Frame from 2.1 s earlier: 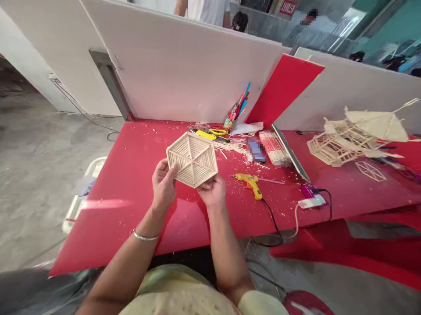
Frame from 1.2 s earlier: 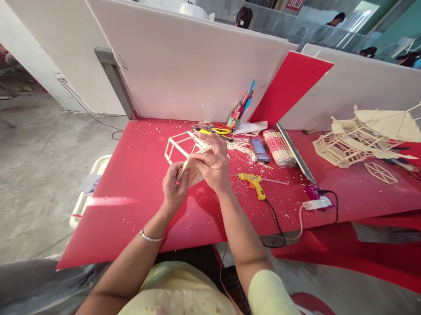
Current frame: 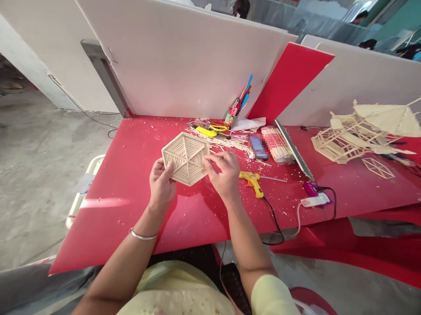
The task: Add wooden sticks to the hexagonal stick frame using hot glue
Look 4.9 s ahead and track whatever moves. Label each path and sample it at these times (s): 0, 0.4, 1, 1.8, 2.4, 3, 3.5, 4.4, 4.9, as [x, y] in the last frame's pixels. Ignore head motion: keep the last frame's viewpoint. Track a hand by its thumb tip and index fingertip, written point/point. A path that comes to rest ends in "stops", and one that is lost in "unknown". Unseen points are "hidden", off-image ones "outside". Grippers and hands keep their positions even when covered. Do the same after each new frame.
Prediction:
hexagonal wooden stick frame: [186, 158] [186, 158] [191, 161] [196, 158] [196, 157] [198, 157] [197, 159] [189, 158] [185, 161]
left hand: [172, 162]/[170, 161] [174, 164]/[170, 161] [179, 166]/[176, 162] [184, 168]/[180, 164] [186, 167]/[182, 163] [187, 167]/[183, 163] [179, 160]/[185, 158] [182, 170]/[176, 163] [174, 163]/[174, 161]
right hand: [206, 159]/[205, 157] [204, 155]/[202, 156] [210, 160]/[208, 161] [211, 159]/[217, 157] [210, 162]/[216, 158] [209, 163]/[217, 161] [198, 177]/[194, 181] [205, 167]/[202, 167] [200, 170]/[197, 169]

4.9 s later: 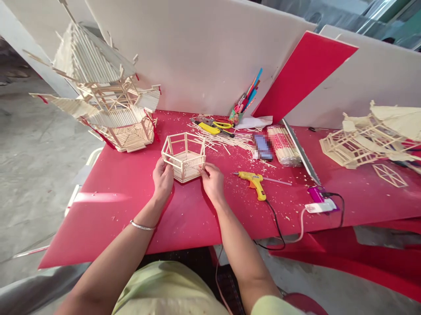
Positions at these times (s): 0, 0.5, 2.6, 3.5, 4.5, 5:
right hand: [200, 168]/[197, 167] [199, 170]/[197, 168] [190, 173]/[191, 172] stops

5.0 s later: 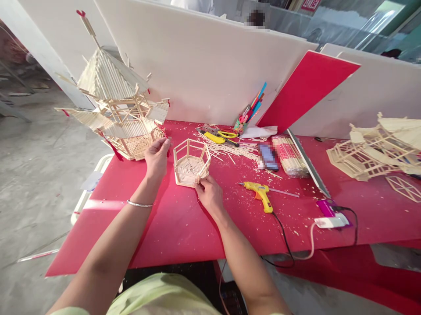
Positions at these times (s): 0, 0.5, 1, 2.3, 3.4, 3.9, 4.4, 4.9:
hexagonal wooden stick frame: [191, 164] [191, 163] [191, 163] [191, 163] [197, 160] [200, 159] stops
left hand: [170, 140]/[169, 139] [167, 137]/[161, 129] [165, 137]/[160, 128] [166, 136]/[164, 130] unknown
right hand: [195, 184]/[195, 183] [195, 184]/[195, 183] [195, 183]/[196, 183] [195, 184]/[196, 183] [198, 181]/[198, 178] [212, 178]/[213, 173] [210, 178]/[217, 166] [210, 178]/[216, 166]

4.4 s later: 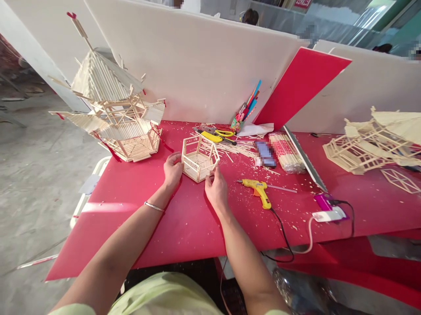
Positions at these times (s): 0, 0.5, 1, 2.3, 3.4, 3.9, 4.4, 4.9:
left hand: [181, 165]/[184, 156] [179, 161]/[179, 158] [161, 142]/[157, 139] [162, 147]/[158, 145] [162, 153]/[160, 150] [160, 159]/[159, 153] [158, 174]/[159, 174] [178, 175]/[175, 165]
right hand: [208, 177]/[215, 165] [208, 177]/[214, 164] [207, 177]/[214, 165] [207, 178]/[210, 167] [183, 178]/[178, 170] [161, 154]/[163, 150] [159, 168]/[158, 169] [206, 180]/[209, 180]

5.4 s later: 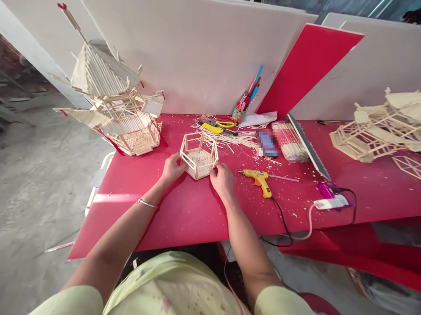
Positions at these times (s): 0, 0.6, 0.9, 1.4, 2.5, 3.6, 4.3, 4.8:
left hand: [186, 163]/[189, 154] [185, 164]/[188, 165] [185, 163]/[187, 165] [185, 162]/[187, 162] [179, 166]/[186, 167] [175, 164]/[182, 163] [168, 156]/[170, 150] [170, 155]/[172, 151]
right hand: [213, 168]/[212, 167] [212, 168]/[213, 168] [212, 168]/[212, 168] [209, 170]/[210, 171] [218, 166]/[217, 161] [221, 168]/[220, 155] [219, 168]/[216, 159] [222, 170]/[219, 157]

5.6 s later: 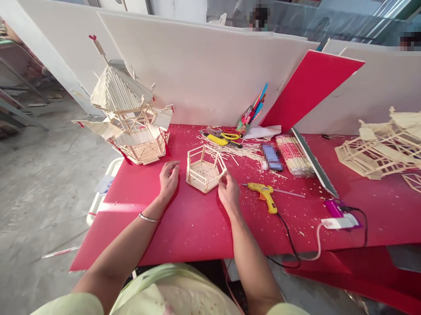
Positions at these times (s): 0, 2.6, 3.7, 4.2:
right hand: [223, 183]/[222, 170] [222, 182]/[219, 172] [215, 186]/[208, 182] [218, 183]/[215, 180]

